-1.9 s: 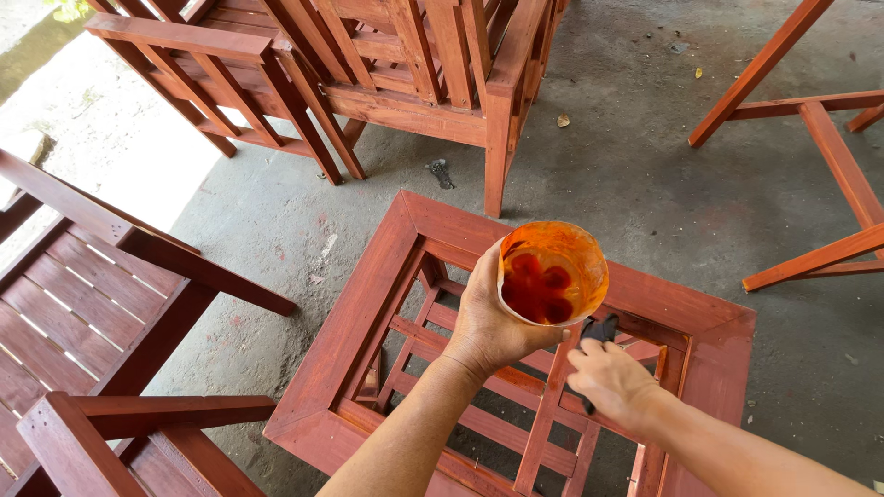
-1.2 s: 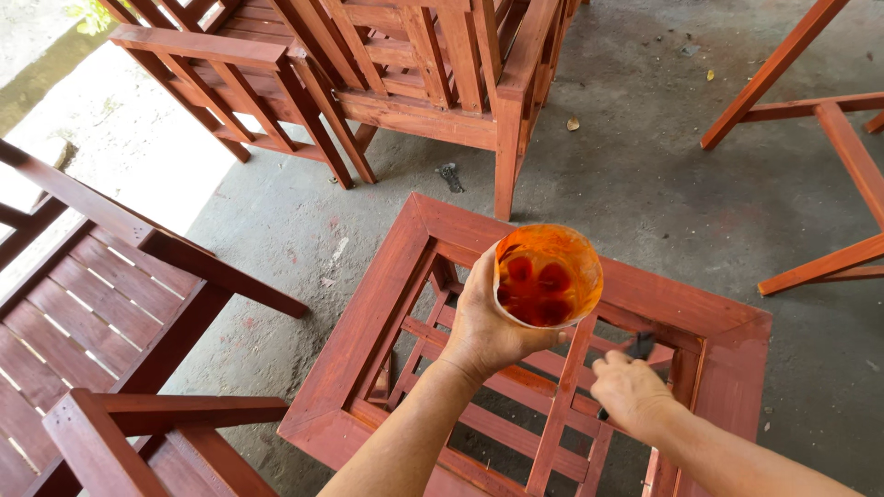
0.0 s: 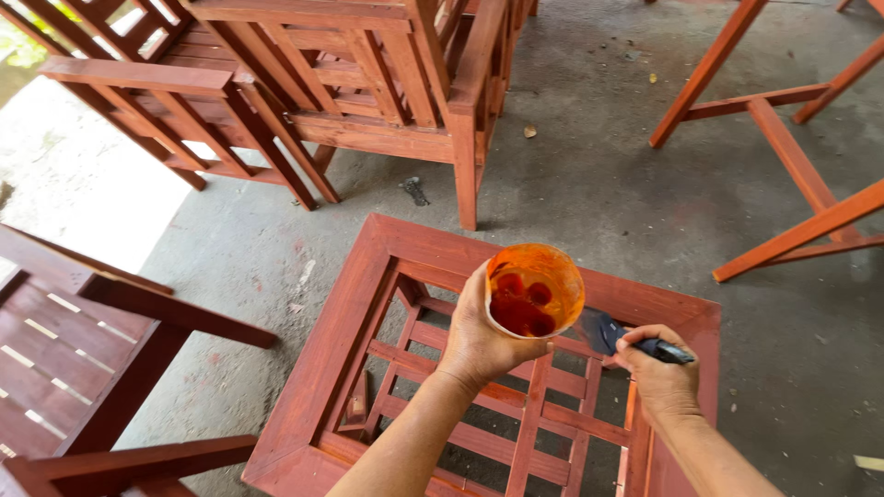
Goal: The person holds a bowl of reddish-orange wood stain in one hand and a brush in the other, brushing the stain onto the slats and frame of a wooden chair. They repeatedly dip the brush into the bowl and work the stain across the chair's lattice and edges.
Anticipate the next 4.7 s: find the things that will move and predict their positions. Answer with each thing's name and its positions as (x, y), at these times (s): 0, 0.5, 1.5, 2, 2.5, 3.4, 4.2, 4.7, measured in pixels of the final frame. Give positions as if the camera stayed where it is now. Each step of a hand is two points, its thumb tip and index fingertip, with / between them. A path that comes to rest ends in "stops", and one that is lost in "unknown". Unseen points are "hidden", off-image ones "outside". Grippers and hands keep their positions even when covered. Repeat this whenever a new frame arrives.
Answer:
plastic cup of orange wood stain: (535, 291) (536, 303) (532, 308) (505, 295) (519, 292) stops
paintbrush with dark blue handle: (628, 341) (621, 336) (582, 312) (677, 301) (608, 364) (579, 369) (607, 359) (612, 365)
left hand: (551, 346)/(503, 257) (551, 357)/(501, 268) (549, 359)/(503, 274) (528, 337)/(480, 267) (540, 339)/(490, 261) stops
right hand: (619, 344)/(628, 342) (607, 333)/(614, 326) (573, 335)/(563, 331) (691, 314)/(709, 313) (606, 363)/(622, 359) (581, 408)/(582, 410) (581, 374)/(581, 361) (592, 376)/(587, 364)

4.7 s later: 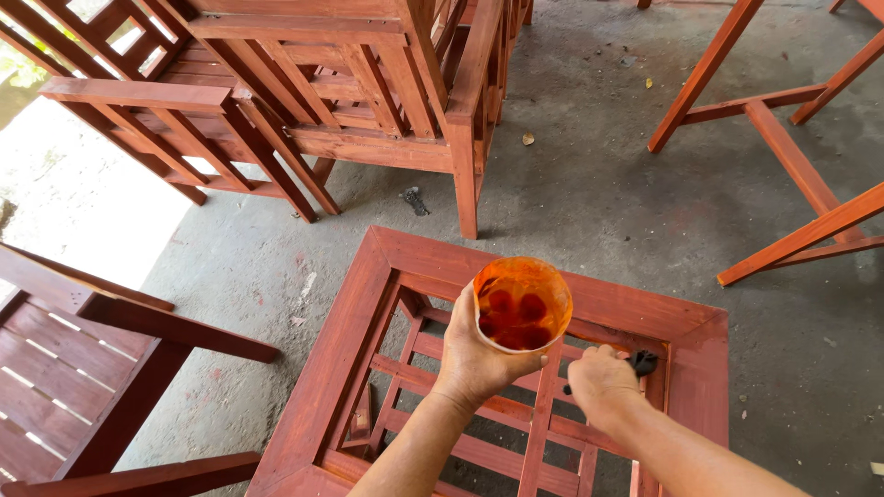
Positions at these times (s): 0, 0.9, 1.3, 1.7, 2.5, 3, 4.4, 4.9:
plastic cup of orange wood stain: (522, 304) (523, 302) (523, 302) (509, 305) (516, 307) (518, 304) (530, 291) (505, 281)
paintbrush with dark blue handle: (617, 373) (641, 339) (585, 387) (601, 393) (630, 382) (620, 384) (582, 396) (586, 436)
left hand: (547, 354)/(494, 275) (545, 355)/(494, 272) (546, 354)/(491, 270) (539, 357)/(486, 276) (543, 362)/(490, 276) (544, 357)/(493, 274) (556, 343)/(494, 255) (542, 337)/(472, 251)
right hand: (598, 385)/(592, 372) (624, 340)/(631, 333) (580, 397)/(581, 387) (583, 406)/(585, 391) (623, 370)/(631, 372) (611, 374)/(622, 381) (579, 410)/(577, 402) (561, 479)/(568, 470)

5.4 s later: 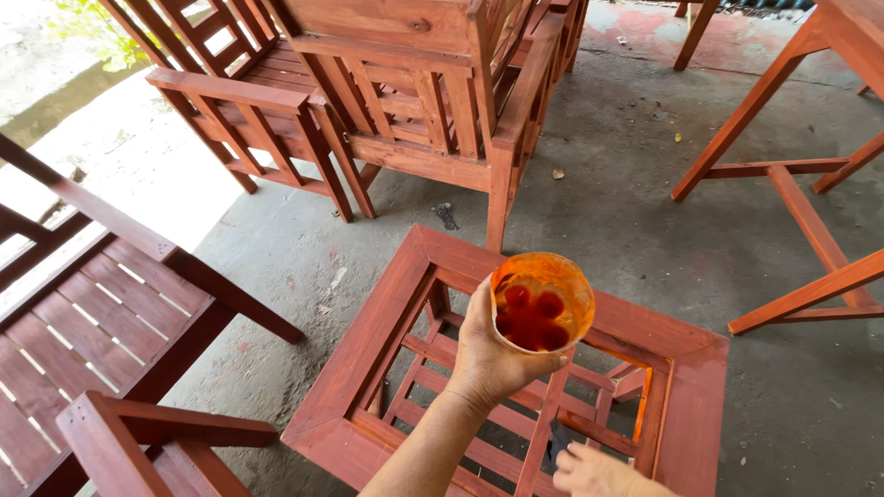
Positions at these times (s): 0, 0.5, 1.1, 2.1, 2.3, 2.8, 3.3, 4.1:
plastic cup of orange wood stain: (541, 304) (530, 319) (538, 327) (537, 332) (538, 334) (532, 335) (547, 336) (554, 336)
paintbrush with dark blue handle: (565, 453) (567, 451) (569, 444) (602, 456) (592, 468) (560, 464) (593, 458) (594, 414)
left hand: (570, 354)/(516, 271) (549, 378)/(498, 285) (559, 385)/(510, 291) (558, 392)/(513, 297) (556, 394)/(512, 301) (554, 393)/(512, 305) (566, 396)/(516, 301) (573, 398)/(525, 303)
right hand: outside/(575, 496) outside/(568, 496) outside (586, 463)/(584, 454) (565, 479)/(571, 463) (556, 477)/(555, 467) (568, 468)/(567, 459) (590, 422)/(591, 418)

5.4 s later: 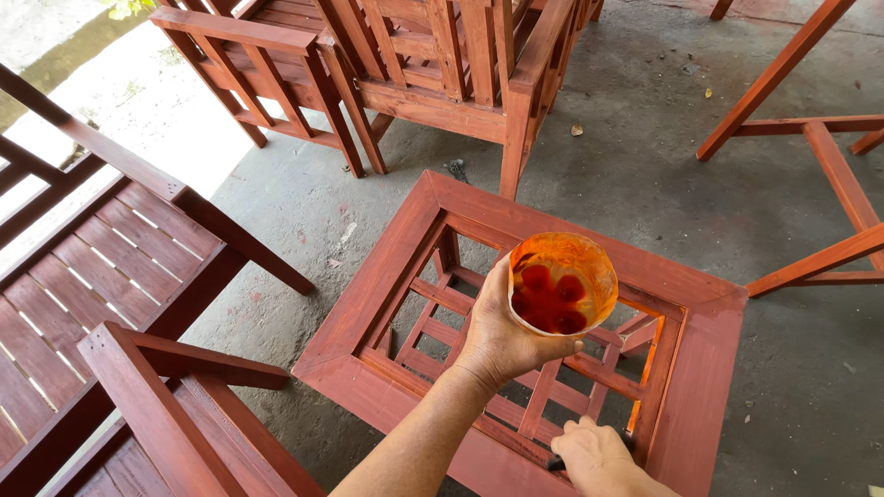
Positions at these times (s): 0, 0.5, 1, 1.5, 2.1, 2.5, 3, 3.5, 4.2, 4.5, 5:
plastic cup of orange wood stain: (562, 284) (555, 289) (555, 291) (561, 296) (565, 292) (562, 292) (589, 291) (574, 291) stops
paintbrush with dark blue handle: (591, 453) (597, 446) (625, 427) (602, 429) (604, 418) (592, 425) (601, 425) (584, 411) (599, 386) (589, 412) (591, 414)
left hand: (579, 347)/(533, 251) (574, 355)/(525, 253) (572, 356)/(529, 257) (575, 360)/(531, 259) (579, 355)/(539, 257) (576, 353)/(532, 254) (604, 350)/(560, 249) (592, 347)/(548, 249) (586, 362)/(541, 266) (585, 363)/(544, 263) (589, 361)/(550, 264)
right hand: (575, 465)/(564, 457) (594, 454)/(576, 448) (616, 416)/(624, 422) (583, 409)/(587, 409) (596, 409)/(594, 404) (590, 403)/(592, 412) (591, 396)/(590, 403) (578, 398)/(582, 393) (585, 381)/(588, 377) (580, 405)/(582, 399) (587, 399)/(583, 397)

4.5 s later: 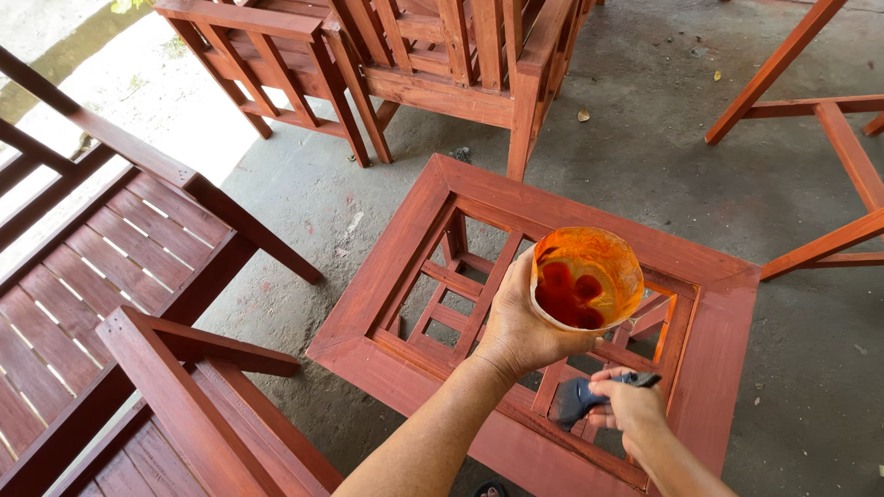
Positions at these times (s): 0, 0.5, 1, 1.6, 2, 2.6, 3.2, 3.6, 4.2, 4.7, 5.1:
plastic cup of orange wood stain: (587, 279) (588, 275) (550, 254) (522, 248) (529, 253) (541, 255) (567, 252) (554, 256) (556, 256) (579, 251) (588, 256)
paintbrush with dark blue handle: (599, 393) (601, 396) (545, 371) (517, 379) (529, 389) (562, 339) (592, 355) (621, 301) (623, 272) (604, 325) (577, 368)
left hand: (599, 340)/(556, 243) (603, 338)/(562, 243) (568, 311)/(519, 224) (541, 306)/(489, 220) (549, 313)/(497, 224) (564, 308)/(508, 226) (582, 308)/(542, 221) (573, 311)/(530, 224) (577, 300)/(532, 225) (606, 301)/(551, 221) (608, 316)/(555, 228)
right hand: (591, 387)/(592, 381) (597, 381)/(593, 379) (538, 352)/(544, 347) (526, 380)/(508, 371) (547, 384)/(538, 389) (567, 344)/(561, 325) (589, 356)/(591, 343) (615, 312)/(615, 306) (614, 278)/(613, 268) (594, 335)/(592, 324) (579, 391)/(573, 381)

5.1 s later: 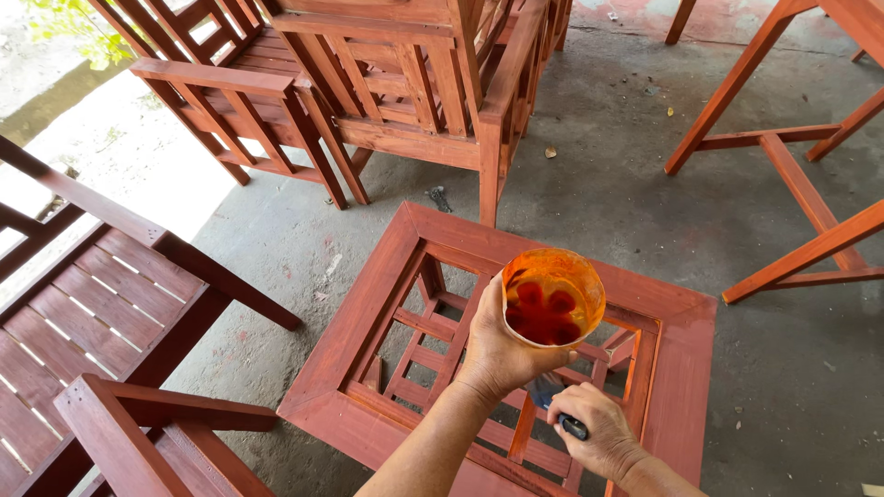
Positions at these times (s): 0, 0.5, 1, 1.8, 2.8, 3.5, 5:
plastic cup of orange wood stain: (552, 298) (552, 304) (559, 304) (569, 299) (568, 295) (509, 285) (480, 241)
paintbrush with dark blue handle: (557, 406) (536, 464) (601, 392) (670, 345) (593, 477) (497, 439) (486, 415)
left hand: (575, 357)/(520, 271) (574, 366)/(523, 277) (582, 364)/(538, 271) (595, 357)/(546, 267) (602, 365)/(540, 260) (533, 345)/(475, 255) (508, 287)/(458, 219)
right hand: (560, 430)/(553, 420) (543, 484)/(542, 474) (597, 397)/(598, 393) (653, 338)/(656, 337) (591, 468)/(584, 464) (486, 425)/(485, 427) (480, 427)/(479, 419)

